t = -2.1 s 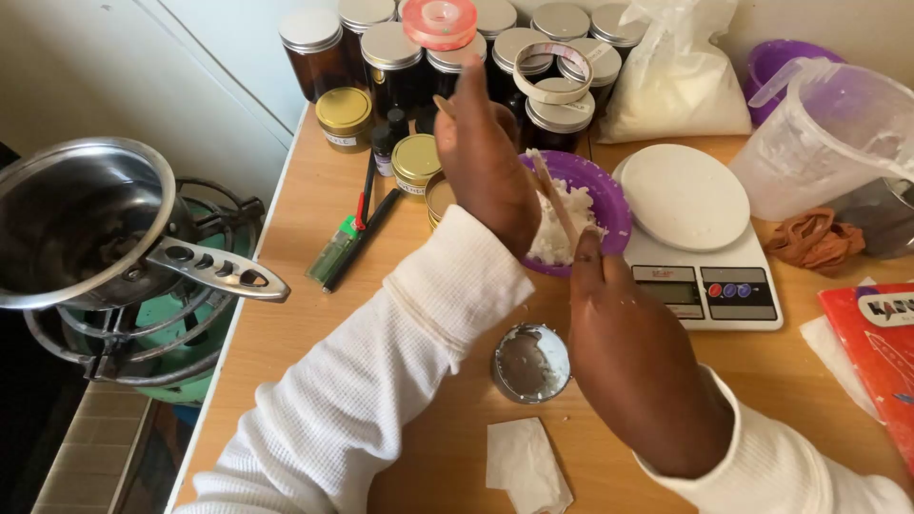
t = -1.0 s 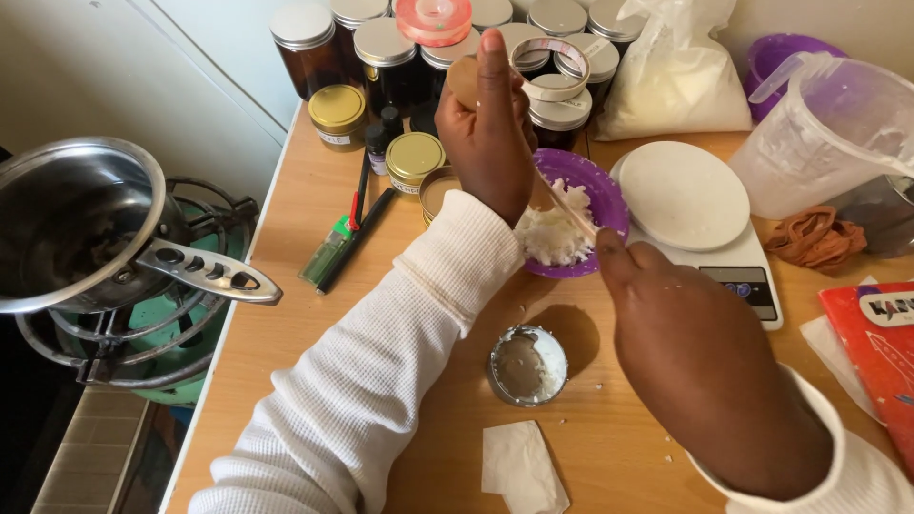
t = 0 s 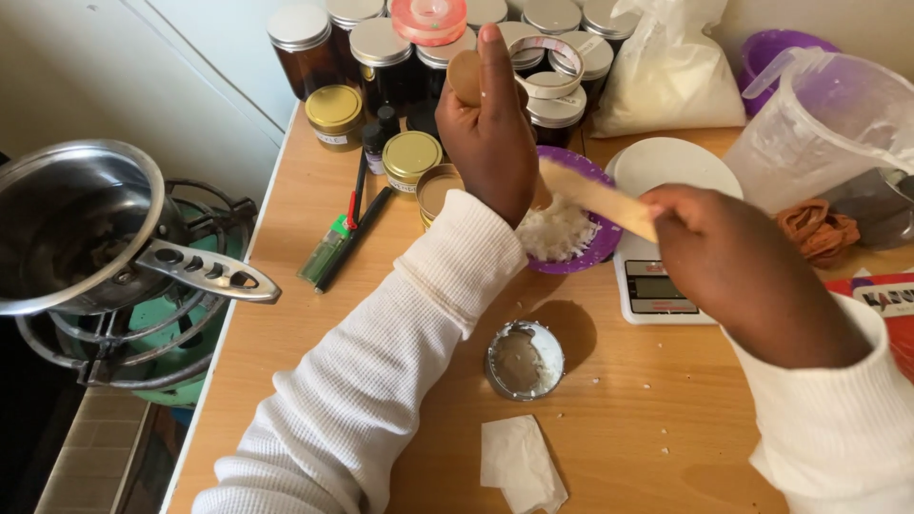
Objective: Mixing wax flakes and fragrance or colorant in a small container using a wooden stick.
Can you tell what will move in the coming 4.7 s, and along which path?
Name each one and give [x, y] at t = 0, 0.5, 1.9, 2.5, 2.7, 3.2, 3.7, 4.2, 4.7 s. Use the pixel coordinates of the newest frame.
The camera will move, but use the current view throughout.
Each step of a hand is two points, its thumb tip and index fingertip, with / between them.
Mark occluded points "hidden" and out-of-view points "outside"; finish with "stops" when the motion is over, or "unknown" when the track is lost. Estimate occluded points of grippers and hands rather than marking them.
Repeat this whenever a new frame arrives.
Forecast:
wide wooden stirring stick: [500, 128] [522, 129] [518, 141] [516, 130] [527, 132] [509, 118] [513, 126] [491, 109] [514, 117]
wide wooden stirring stick: [617, 207] [599, 223] [582, 229] [611, 202] [608, 212] [624, 208] [618, 206] [624, 210] [620, 201]
left hand: [485, 36]/[490, 109] [538, 36]/[509, 118] [528, 56]/[499, 125] [524, 40]/[493, 118] [540, 44]/[512, 124] [529, 25]/[515, 98] [530, 57]/[507, 130] [488, 19]/[490, 100] [542, 48]/[517, 125]
right hand: [670, 218]/[632, 222] [617, 256]/[596, 253] [612, 274]/[602, 279] [621, 236]/[616, 210] [623, 229]/[630, 224] [703, 243]/[672, 225] [649, 216]/[609, 200] [678, 222]/[640, 199] [664, 199]/[651, 240]

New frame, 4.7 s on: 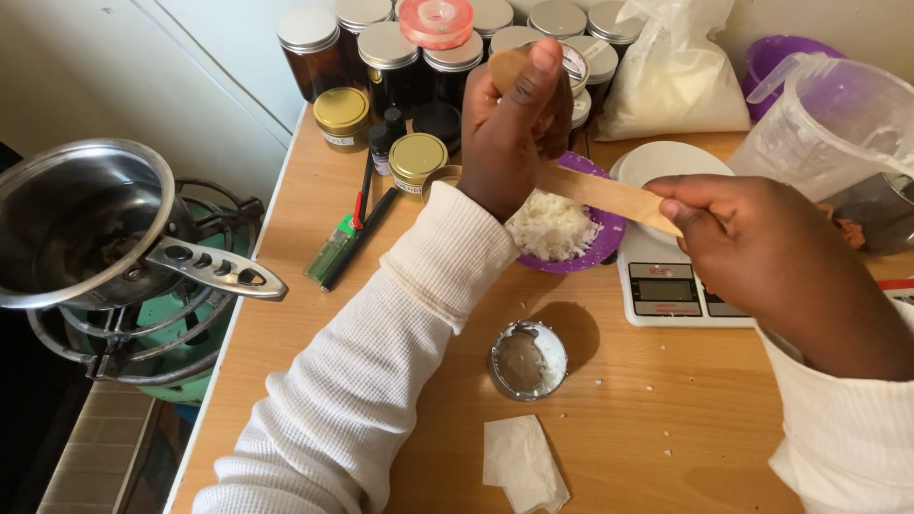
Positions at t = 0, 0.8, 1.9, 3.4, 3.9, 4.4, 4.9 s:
wide wooden stirring stick: [523, 117] [552, 130] [521, 137] hidden [729, 162] [769, 176] [738, 202]
wide wooden stirring stick: [626, 201] [632, 208] [621, 238] [597, 240] stops
small round metal tin: [528, 360] [528, 360] [528, 360] [528, 360] [528, 360] [528, 360] [528, 329]
left hand: [551, 49]/[525, 125] [594, 55]/[554, 128] [531, 52]/[512, 122] [595, 72]/[611, 117] [654, 163]/[690, 34] [498, 413]/[545, 293] [557, 385]/[524, 270]
right hand: [669, 200]/[656, 241] [649, 199]/[617, 205] [665, 285]/[668, 296] [625, 218]/[638, 135] [698, 134]/[699, 127] [874, 97]/[862, 60] [852, 105]/[827, 107]

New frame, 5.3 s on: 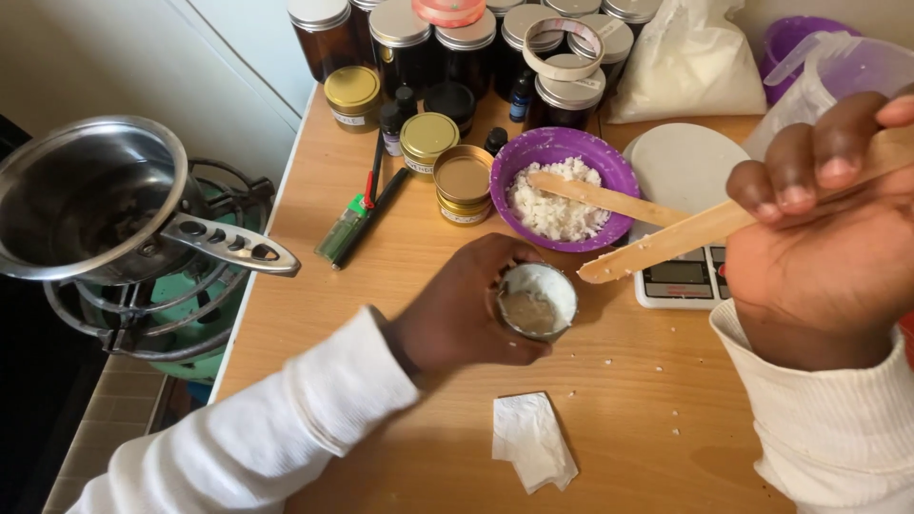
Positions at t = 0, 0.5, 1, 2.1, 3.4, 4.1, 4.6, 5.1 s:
wide wooden stirring stick: [743, 211] [630, 242] [494, 255] [435, 216] stops
small round metal tin: [534, 301] [480, 338] [455, 328] [384, 317] stops
orange-brown cloth: [843, 213] [843, 213] [843, 213] [818, 225] hidden [646, 312] [678, 302] [601, 336]
left hand: [546, 353]/[541, 266] [457, 380]/[504, 311] [464, 386]/[459, 305] [450, 292]/[409, 198] [589, 279]/[611, 299] [665, 448]/[646, 263] [640, 387]/[613, 363] [592, 293]/[596, 264]
right hand: [911, 148]/[888, 129] [757, 173]/[683, 175] [523, 260]/[492, 221] [810, 243]/[804, 221] [594, 299]/[583, 254] [675, 235]/[606, 232] [737, 251]/[663, 259] [588, 285]/[599, 320]

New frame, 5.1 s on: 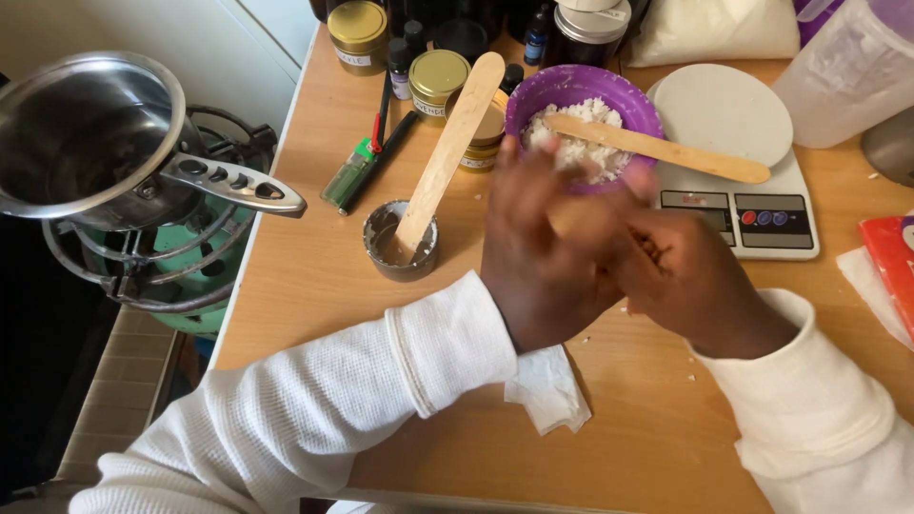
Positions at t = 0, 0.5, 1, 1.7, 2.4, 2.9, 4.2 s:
orange-brown cloth: [640, 250] [639, 253] [605, 234] [610, 301] [456, 144] [560, 280] [789, 204]
left hand: [616, 229]/[627, 189] [674, 317]/[640, 180] [614, 219]/[627, 243] [618, 280]/[615, 311] [444, 76]/[501, 135] [559, 260]/[575, 269] [478, 221]/[540, 246]
right hand: [612, 222]/[620, 262] [714, 178]/[593, 184] [826, 328]/[720, 235] [625, 357]/[604, 209] [645, 258]/[620, 248] [590, 340]/[599, 324] [780, 159]/[775, 157]

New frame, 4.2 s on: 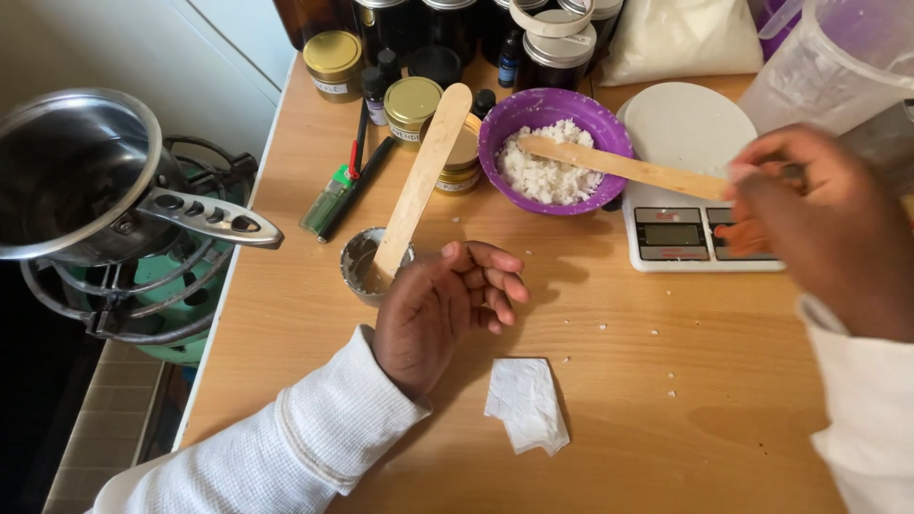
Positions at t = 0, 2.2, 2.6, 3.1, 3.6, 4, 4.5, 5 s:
orange-brown cloth: [757, 221] [811, 197] stops
folded white tissue: [526, 404] [526, 404] [526, 404] [526, 404] [526, 404] [526, 404] [526, 404] [540, 442]
crumpled white tissue: hidden [879, 280] [493, 267] [497, 265] [500, 263] [510, 232] [546, 268] [582, 304]
left hand: [453, 249]/[516, 270] [544, 373]/[551, 342] [557, 440]/[496, 422] [551, 486]/[492, 448] [554, 492]/[497, 450] [554, 490]/[498, 450] [552, 483]/[497, 449] [544, 464]/[549, 426]
right hand: [749, 176]/[744, 173] [844, 255]/[820, 220] [499, 270]/[494, 261] [469, 227]/[435, 227] [554, 266]/[498, 275] [521, 226]/[501, 223] [464, 247]/[438, 261] [608, 281]/[578, 316]

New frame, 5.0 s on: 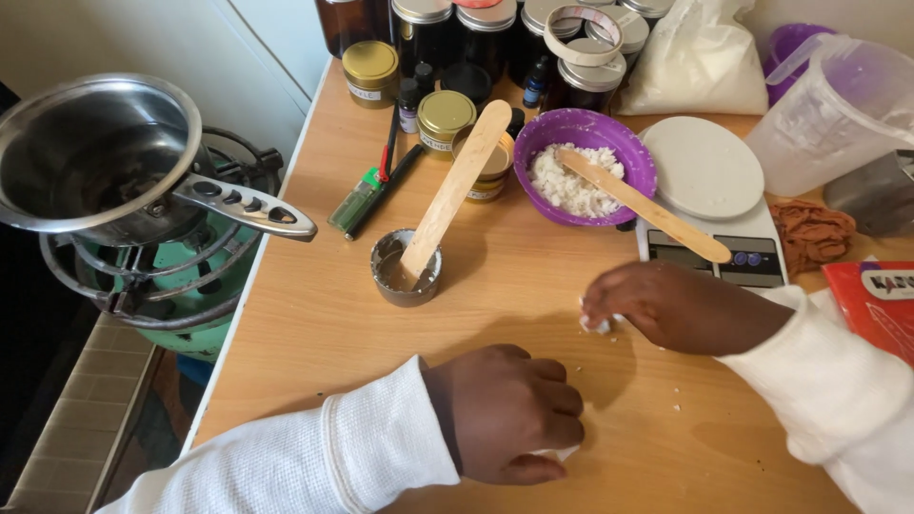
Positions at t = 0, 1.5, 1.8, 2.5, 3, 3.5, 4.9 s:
crumpled white tissue: [597, 323] [638, 377] [722, 319] [667, 321] [712, 312] [755, 357] [631, 397]
left hand: [560, 475]/[564, 438] [501, 334]/[495, 345] stops
right hand: [623, 302]/[592, 334] [647, 373]/[624, 376] [718, 317]/[704, 303] [694, 323]/[664, 307] [722, 313]/[706, 298] [740, 357]/[727, 342] [662, 377]/[622, 399]

